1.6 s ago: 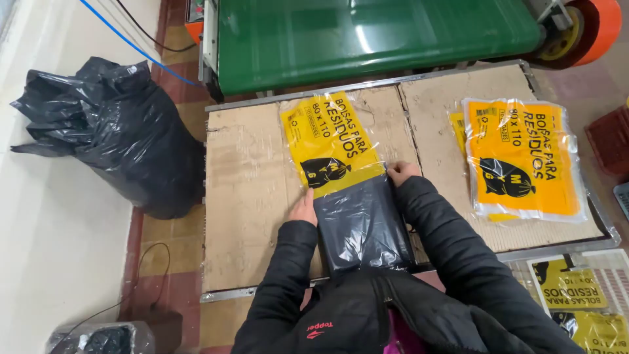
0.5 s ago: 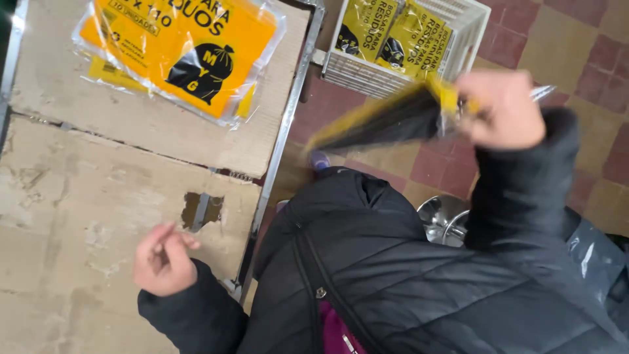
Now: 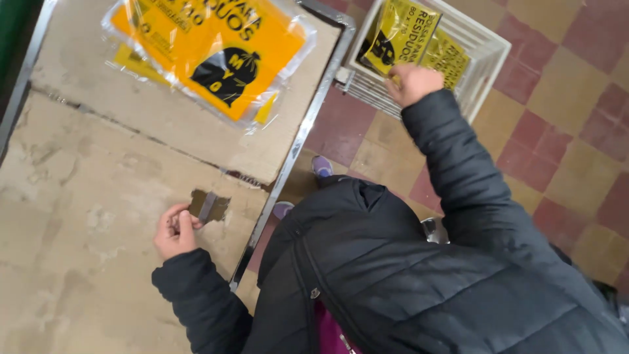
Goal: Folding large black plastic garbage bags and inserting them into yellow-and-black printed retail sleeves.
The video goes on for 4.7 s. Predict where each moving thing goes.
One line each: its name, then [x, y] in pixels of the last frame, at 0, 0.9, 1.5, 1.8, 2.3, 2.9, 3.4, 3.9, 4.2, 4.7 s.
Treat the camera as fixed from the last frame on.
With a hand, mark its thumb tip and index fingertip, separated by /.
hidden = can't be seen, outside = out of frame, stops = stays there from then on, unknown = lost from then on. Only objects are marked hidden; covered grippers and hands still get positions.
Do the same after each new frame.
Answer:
yellow printed retail sleeve: [399, 39] [312, 123] stops
black garbage bag: hidden hidden outside outside [77, 349] [139, 196] [108, 202] [84, 223] [88, 201] [106, 192]
left hand: [184, 213]/[184, 206] [44, 204]/[46, 200] outside [49, 239]/[56, 224] outside [9, 291]/outside [179, 310]/[181, 316] [122, 223]/[80, 230] [118, 209]/[76, 205] [13, 221]/[12, 218]
right hand: [383, 85]/[390, 78] [198, 180]/[191, 172] [203, 186]/[208, 176] [203, 180]/[205, 171] [186, 182]/[162, 176] [177, 62]/[179, 62] [229, 99]/[218, 76] [193, 206]/[159, 209] [74, 109]/[34, 99] [41, 66]/[28, 49]

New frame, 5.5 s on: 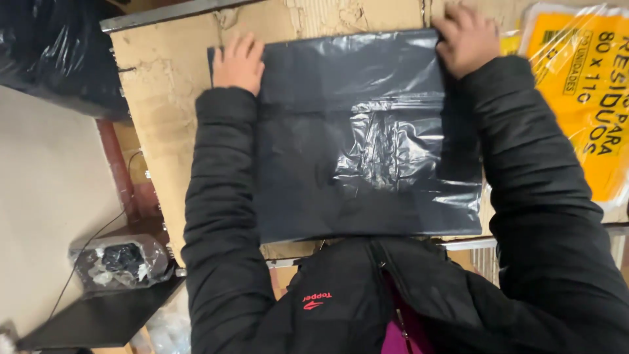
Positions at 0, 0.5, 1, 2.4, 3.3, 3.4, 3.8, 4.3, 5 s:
black garbage bag: [354, 138] [351, 137] [356, 198] [430, 170] [440, 215] [430, 210] [431, 198] [499, 153] [385, 217]
yellow printed retail sleeve: [580, 93] [580, 93] [580, 93] [580, 93] [567, 104] [550, 93] [575, 129] [320, 108] [289, 116]
left hand: [259, 65]/[254, 35] [216, 79]/[212, 78] [299, 228]/[288, 215] [358, 146]/[345, 144] [498, 146]/[505, 135] [486, 139]/[488, 128] [498, 124]/[500, 117] [308, 157]/[307, 155] [303, 153]/[301, 142]
right hand: [448, 41]/[445, 23] [494, 57]/[491, 49] [432, 222]/[436, 210] [417, 208]/[405, 200] [426, 199]/[424, 188] [416, 199]/[415, 189] [429, 195]/[426, 183] [513, 187]/[526, 173] [433, 216]/[428, 200]

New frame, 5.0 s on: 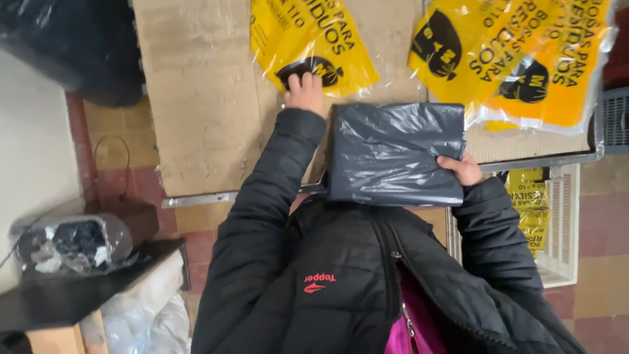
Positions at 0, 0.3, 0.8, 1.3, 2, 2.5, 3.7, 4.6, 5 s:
black garbage bag: [396, 154] [402, 114] [352, 139] [416, 199] [556, 329] hidden hidden hidden hidden
yellow printed retail sleeve: [310, 44] [309, 52] [322, 42] [397, 147] outside outside outside hidden hidden
yellow printed retail sleeve: [477, 49] [477, 49] [477, 49] [477, 49] [479, 89] [480, 86] outside outside outside
left hand: [315, 97]/[315, 84] [304, 107]/[303, 90] [286, 116]/[284, 98] [335, 213]/[342, 207] [551, 207]/[557, 199] [505, 161]/[512, 144] [381, 139]/[381, 138] [420, 25]/[421, 31] outside
right hand: [439, 159]/[434, 146] [430, 141]/[431, 127] [388, 69]/[389, 67] [426, 200]/[424, 198] [585, 352]/[590, 341] outside [508, 173]/[513, 170] [508, 156]/[511, 145] outside

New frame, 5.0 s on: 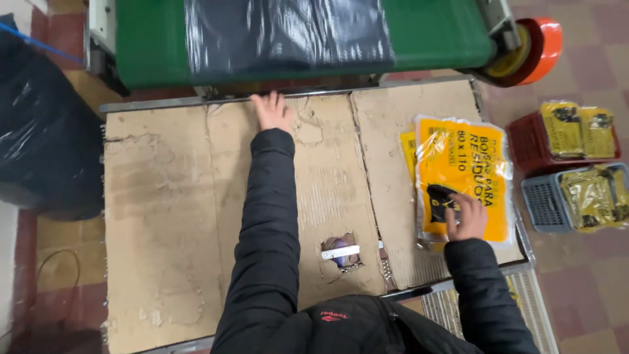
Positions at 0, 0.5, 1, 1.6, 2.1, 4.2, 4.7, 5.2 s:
yellow printed retail sleeve: [464, 180] [444, 180] [444, 154] stops
black garbage bag: [288, 34] [292, 133] [305, 208] [307, 160] [310, 180] [301, 181] [300, 175] [308, 152]
left hand: [251, 97]/[268, 91] [252, 204]/[262, 183] [159, 199]/[181, 186] [195, 217]/[179, 219] [259, 220]/[246, 205] unknown
right hand: [448, 209]/[453, 196] [407, 194]/[433, 175] [404, 245]/[397, 242] [392, 199]/[401, 183] [375, 240]/[369, 228] [394, 118]/[387, 108] [402, 140]/[403, 136] [334, 156]/[329, 144]

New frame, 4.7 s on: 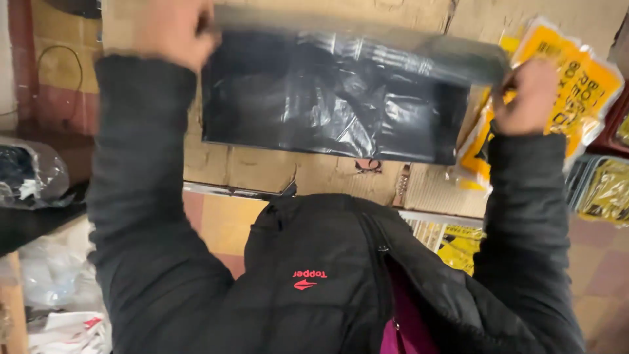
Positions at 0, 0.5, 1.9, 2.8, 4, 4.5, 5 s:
yellow printed retail sleeve: [555, 98] [555, 98] [555, 98] [504, 95] outside outside outside
black garbage bag: [339, 93] [355, 79] [386, 83] [353, 152] [374, 143] [385, 89] [315, 110]
right hand: [505, 95]/[510, 91] [393, 92]/[394, 72] [388, 139]/[386, 130] [367, 153]/[371, 144] [417, 164]/[415, 150] [408, 120]/[411, 105] [368, 58]/[371, 55]

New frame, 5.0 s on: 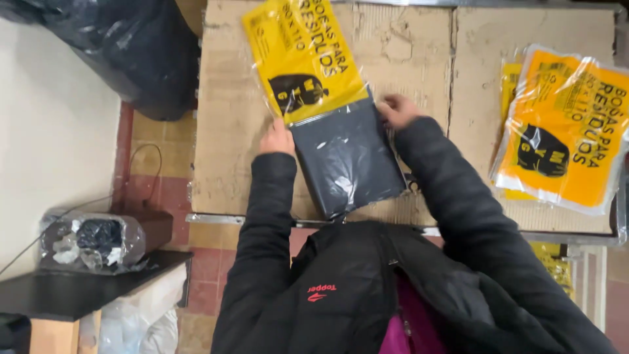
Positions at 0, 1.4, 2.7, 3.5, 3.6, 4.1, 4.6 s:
yellow printed retail sleeve: [305, 59] [556, 341] [614, 348] hidden hidden hidden hidden
black garbage bag: [346, 157] outside hidden hidden hidden hidden hidden
black garbage bag: hidden hidden hidden hidden hidden outside [379, 89]
left hand: [285, 132]/[280, 126] [471, 213]/[481, 212] [363, 161]/[363, 157] [378, 71]/[378, 68] [380, 65]/[379, 64] [386, 38]/[385, 35] [348, 123]/[349, 111]
right hand: [382, 109]/[384, 107] outside [459, 161]/[463, 157] [462, 164]/[469, 166] [463, 163]/[470, 166] [461, 157]/[469, 158] [468, 119]/[462, 114]

